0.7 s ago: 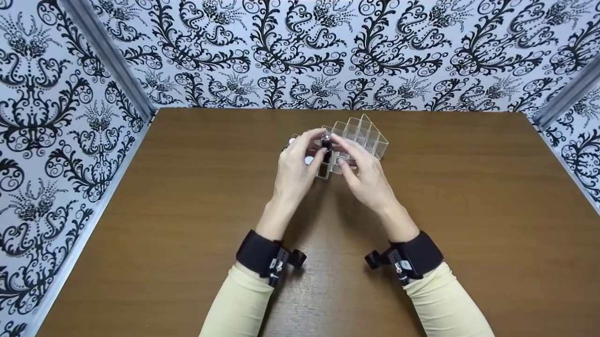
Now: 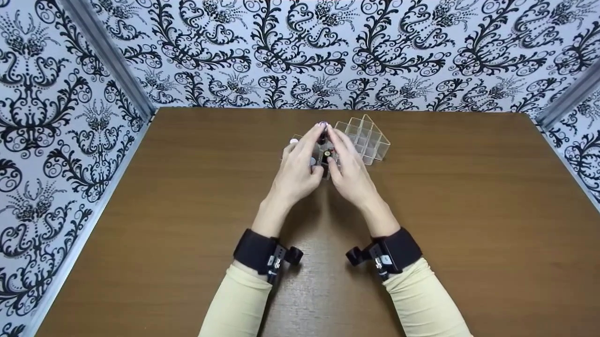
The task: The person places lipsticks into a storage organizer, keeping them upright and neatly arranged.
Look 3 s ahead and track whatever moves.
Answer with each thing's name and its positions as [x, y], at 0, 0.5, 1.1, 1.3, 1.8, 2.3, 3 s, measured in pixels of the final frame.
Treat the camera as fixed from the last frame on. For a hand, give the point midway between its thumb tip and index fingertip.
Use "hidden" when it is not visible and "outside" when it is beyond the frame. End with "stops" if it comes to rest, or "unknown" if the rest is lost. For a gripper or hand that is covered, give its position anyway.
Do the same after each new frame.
right hand: [331, 144] [331, 149] [328, 153] [328, 153] [329, 155] stops

